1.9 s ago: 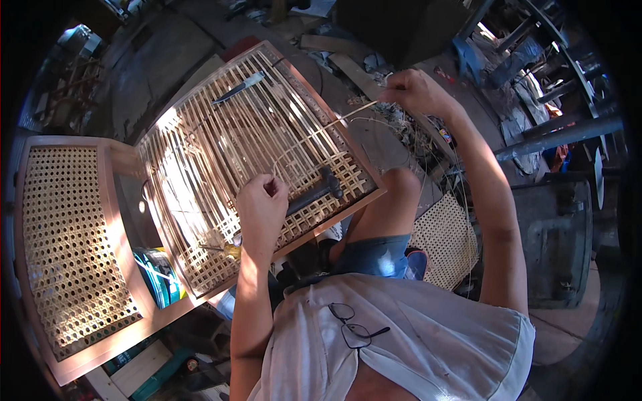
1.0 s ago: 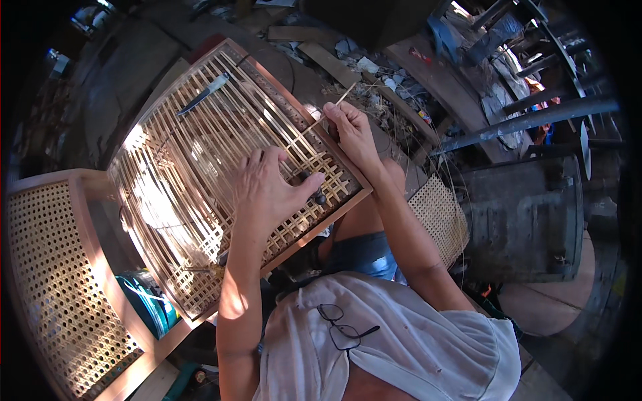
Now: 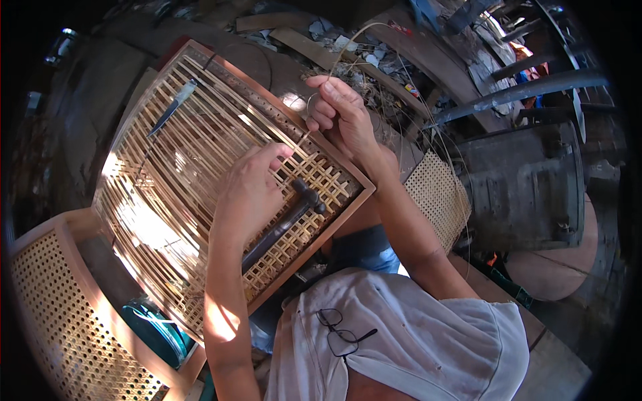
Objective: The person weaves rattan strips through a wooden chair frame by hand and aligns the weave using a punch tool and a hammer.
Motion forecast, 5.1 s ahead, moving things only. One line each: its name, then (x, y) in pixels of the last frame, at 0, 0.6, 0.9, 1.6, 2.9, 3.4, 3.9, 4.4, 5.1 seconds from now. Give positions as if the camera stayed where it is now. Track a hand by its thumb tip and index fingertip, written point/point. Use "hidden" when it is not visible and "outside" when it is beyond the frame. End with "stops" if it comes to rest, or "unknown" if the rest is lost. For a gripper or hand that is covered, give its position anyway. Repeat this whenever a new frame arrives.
yellow-handled punch tool: (225, 296) (225, 296) (225, 296) (225, 296) (225, 296) (237, 297) (201, 164) (240, 153) (220, 154)
thin rattan strip: (302, 140) (308, 148) (310, 151) (314, 149) (298, 155) stops
left hand: (259, 181)/(284, 155) (260, 178)/(287, 158) (251, 186)/(275, 164) (238, 201)/(259, 190) (160, 324)/(142, 314) (202, 306)/(184, 294) (215, 300)/(195, 287) stops
right hand: (330, 84)/(310, 84) (339, 91)/(321, 95) (341, 92)/(325, 95) (342, 89)/(328, 89) (274, 288)/(265, 277) (253, 298)/(247, 280) (220, 173)/(226, 155) (247, 154)/(258, 144) (239, 158)/(242, 150)

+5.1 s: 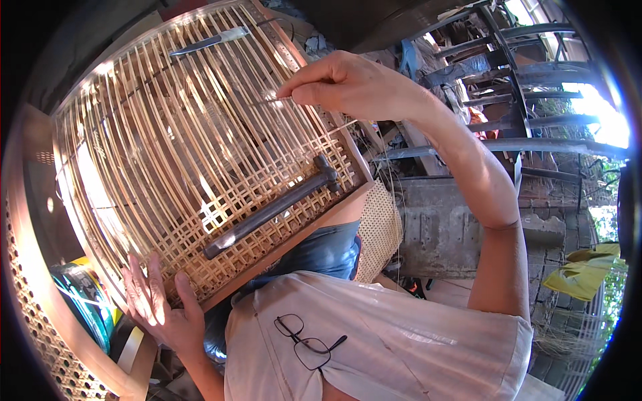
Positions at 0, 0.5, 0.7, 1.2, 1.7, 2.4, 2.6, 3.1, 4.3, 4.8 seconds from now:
hammer with dark handle: (277, 207) (277, 207) (277, 207) (277, 207) (277, 207) (277, 207) (277, 207) (277, 207) (251, 197) (135, 216)
yellow-handled punch tool: (277, 99) (319, 137) (295, 82) (303, 148) (324, 106) (254, 155) (199, 146) (153, 184) (97, 343) (106, 312)
right hand: (297, 110)/(286, 108) (329, 123)/(326, 122) (313, 94)/(308, 92) (309, 113)/(298, 107) (345, 111)/(336, 109) (257, 154)/(259, 149) (213, 141)/(211, 138) (166, 169)/(187, 177) (287, 194)/(276, 177) (155, 219)/(133, 214)

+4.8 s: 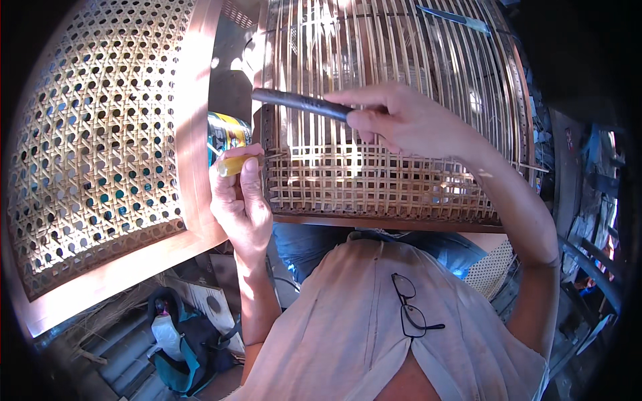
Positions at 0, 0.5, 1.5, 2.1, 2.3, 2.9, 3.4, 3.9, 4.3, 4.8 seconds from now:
hammer with dark handle: (331, 110) (365, 95) (536, 124) (534, 150) (535, 145) (523, 123) (508, 149) (510, 123) (504, 111) (500, 113)
yellow-handled punch tool: (244, 161) (238, 169) (500, 159) (505, 164) (494, 157) (483, 157) (477, 152) (476, 153) (462, 152) (449, 150)
left hand: (248, 164)/(251, 152) (246, 168)/(242, 156) (506, 165)/(504, 148) (510, 170)/(509, 152) (504, 163)/(503, 145) (492, 163)/(487, 145) (488, 160)/(485, 145) (485, 159)/(481, 145) (472, 158)/(467, 143) (459, 155)/(456, 141)
right hand: (355, 124)/(332, 107) (399, 113)/(380, 94) (553, 147)/(539, 125) (555, 171)/(541, 149) (552, 169)/(539, 147) (544, 144)/(528, 122) (528, 168)/(510, 150) (533, 146)/(516, 126) (527, 136)/(510, 118) (522, 136)/(502, 113)

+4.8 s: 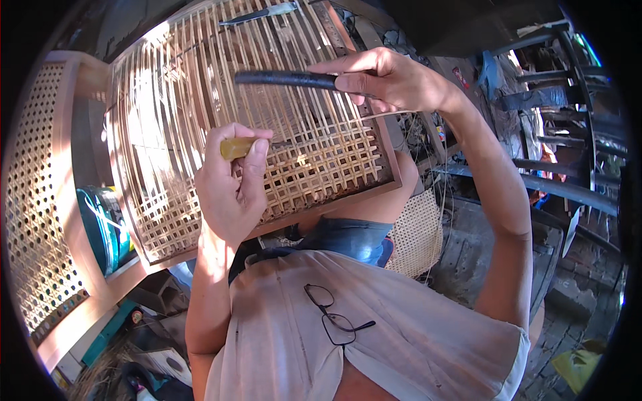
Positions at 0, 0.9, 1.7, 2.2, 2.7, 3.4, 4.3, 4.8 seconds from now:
hammer with dark handle: (313, 80) (305, 71) (292, 105) (280, 119) (274, 122) (251, 113) (237, 127) (229, 134)
yellow-handled punch tool: (247, 146) (234, 150) (206, 168) (193, 175) (182, 181) (178, 185) (163, 197) (157, 200)
left hand: (259, 146)/(252, 134) (246, 150)/(237, 138) (215, 164)/(207, 153) (202, 170)/(193, 157) (192, 176)/(184, 168) (186, 181)/(174, 171) (171, 190)/(160, 182) (160, 194)/(150, 187)
right hand: (338, 89)/(312, 79) (327, 87)/(302, 72) (317, 104)/(294, 95) (305, 123)/(281, 115) (295, 125)/(271, 116) (271, 117)/(247, 105) (251, 131)/(232, 117) (246, 137)/(225, 127)

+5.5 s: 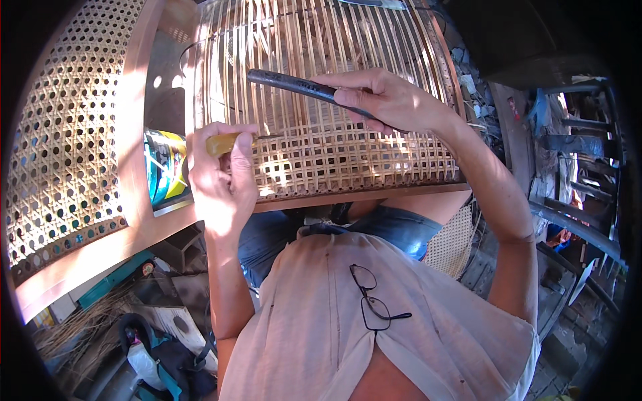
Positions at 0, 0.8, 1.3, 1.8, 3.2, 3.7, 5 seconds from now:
hammer with dark handle: (321, 92) (308, 108) (301, 108) (296, 104) (250, 137) (314, 119) (321, 98)
yellow-handled punch tool: (233, 141) (205, 151) (201, 150) (191, 154) (290, 210) (366, 173) (366, 173)
left hand: (242, 137)/(230, 130) (219, 143)/(207, 136) (209, 144)/(200, 139) (198, 147)/(188, 143) (285, 212)/(290, 203) (263, 291)/(251, 281) (265, 296)/(263, 288)
right hand: (334, 96)/(312, 82) (323, 116)/(302, 108) (316, 113)/(296, 101) (313, 108)/(287, 97) (263, 156)/(248, 139) (349, 132)/(334, 108) (353, 118)/(349, 97)

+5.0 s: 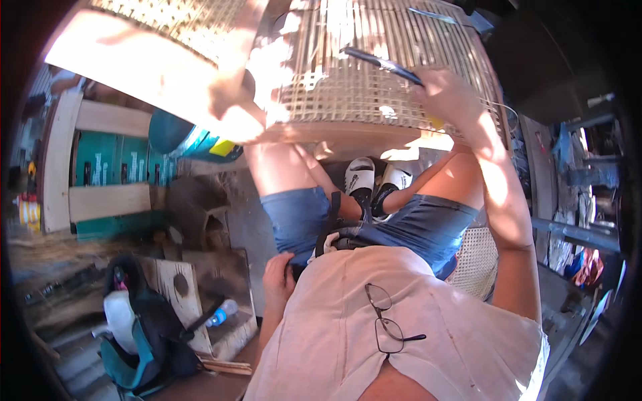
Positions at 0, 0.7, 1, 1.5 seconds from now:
hammer with dark handle: (396, 69) (413, 65) stops
left hand: (289, 266)/(290, 254) (290, 280)/(283, 273) (297, 279)/(292, 271) (299, 273)/(294, 264)
right hand: (420, 88)/(418, 74) (301, 267)/(283, 268) (294, 260)/(292, 259) (287, 288)/(286, 282)

